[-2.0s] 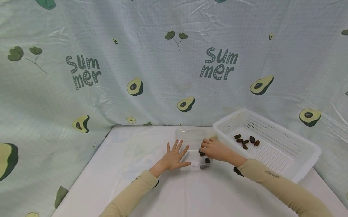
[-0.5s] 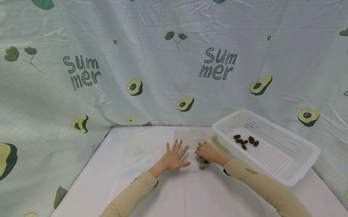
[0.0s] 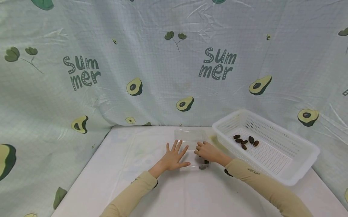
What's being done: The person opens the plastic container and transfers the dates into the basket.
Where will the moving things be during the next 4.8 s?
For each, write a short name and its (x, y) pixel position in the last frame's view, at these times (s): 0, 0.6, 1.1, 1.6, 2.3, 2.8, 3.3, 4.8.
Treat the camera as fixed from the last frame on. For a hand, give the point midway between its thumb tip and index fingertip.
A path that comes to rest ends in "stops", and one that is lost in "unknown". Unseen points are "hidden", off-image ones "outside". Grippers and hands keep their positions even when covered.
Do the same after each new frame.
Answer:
dark brown date: hidden hidden (218, 141) (238, 129) (245, 128) (246, 132) (242, 135) (242, 135)
right hand: (196, 154) (201, 150) (216, 141) (237, 128) (244, 127) (244, 131) (244, 132) (209, 149)

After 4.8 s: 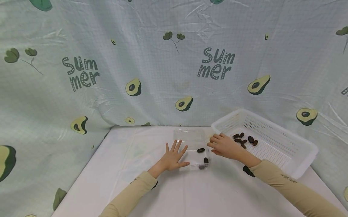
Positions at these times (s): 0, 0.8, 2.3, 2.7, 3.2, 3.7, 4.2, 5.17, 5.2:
dark brown date: (201, 150) (201, 150) (202, 153) (211, 146) (228, 136) (246, 129) (247, 129) (244, 136) (244, 136)
right hand: (208, 148) (197, 153) (200, 152) (209, 145) (226, 136) (244, 129) (245, 130) (245, 133) (244, 133)

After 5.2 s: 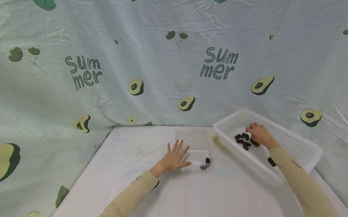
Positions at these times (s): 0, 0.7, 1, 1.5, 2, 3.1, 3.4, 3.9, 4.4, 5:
dark brown date: (203, 167) (203, 167) (203, 167) (203, 167) (203, 167) (202, 163) (201, 162) (202, 158) (217, 144) (243, 132)
right hand: (247, 133) (235, 132) (225, 139) (210, 153) (203, 160) (199, 164) (199, 163) (200, 158) (215, 145) (240, 133)

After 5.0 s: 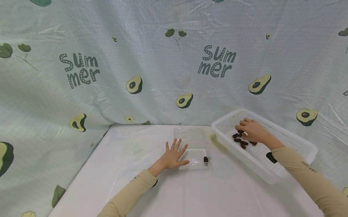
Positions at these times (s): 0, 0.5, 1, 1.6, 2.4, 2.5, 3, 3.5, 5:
dark brown date: (240, 131) (254, 131) (251, 136) (242, 139) stops
right hand: (238, 132) (251, 132) (250, 137) (248, 135) (224, 136) (219, 138) (203, 151) (201, 158) (199, 156)

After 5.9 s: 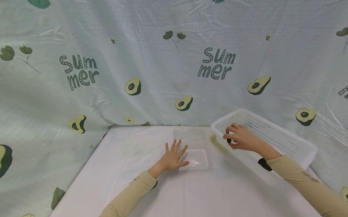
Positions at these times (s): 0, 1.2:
dark brown date: (229, 140) (261, 136)
right hand: (224, 142) (256, 137)

